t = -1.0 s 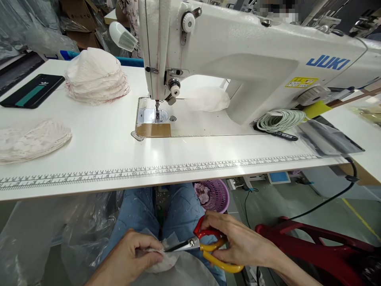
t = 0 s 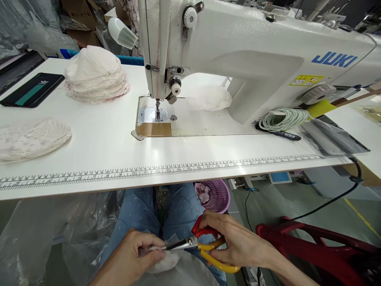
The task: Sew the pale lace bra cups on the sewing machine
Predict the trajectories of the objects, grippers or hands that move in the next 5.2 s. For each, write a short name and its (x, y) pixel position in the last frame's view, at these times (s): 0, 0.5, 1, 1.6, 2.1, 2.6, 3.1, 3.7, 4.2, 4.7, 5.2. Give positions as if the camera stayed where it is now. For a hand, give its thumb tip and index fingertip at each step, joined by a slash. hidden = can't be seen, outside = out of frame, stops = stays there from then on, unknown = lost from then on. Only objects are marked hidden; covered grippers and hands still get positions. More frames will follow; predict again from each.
red and yellow handled scissors: (199, 243) (200, 248) (202, 248) (203, 252) (202, 252) (199, 252) (236, 190) (242, 149) stops
pale lace bra cup: (163, 257) (164, 260) (167, 266) (171, 269) (172, 270) (172, 270) (163, 251) (163, 247) (154, 252) (150, 252) (143, 254)
left hand: (167, 252)/(168, 258) (168, 255)/(169, 262) (172, 259)/(169, 265) (175, 262)/(170, 270) (175, 260)/(170, 267) (175, 261)/(171, 268) (169, 243)/(165, 248) (167, 248)/(166, 248) (153, 249)/(161, 246) (148, 252)/(156, 250) (139, 248)/(136, 260)
right hand: (215, 252)/(199, 234) (214, 258)/(199, 239) (220, 257)/(202, 241) (220, 264)/(202, 244) (217, 262)/(201, 245) (214, 263)/(198, 245) (243, 199)/(238, 186) (183, 256)/(180, 216) (157, 260)/(165, 248) (157, 253)/(160, 247) (144, 258)/(154, 247)

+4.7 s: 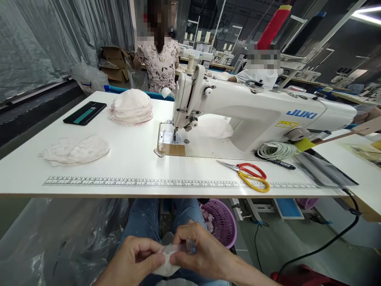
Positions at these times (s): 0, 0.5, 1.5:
pale lace bra cup: (167, 260) (162, 258) (162, 266)
left hand: (167, 255)/(170, 260) (162, 248)/(154, 266) (165, 267)/(163, 270)
right hand: (173, 261)/(175, 256) (163, 262)/(171, 255) (166, 271)/(168, 263)

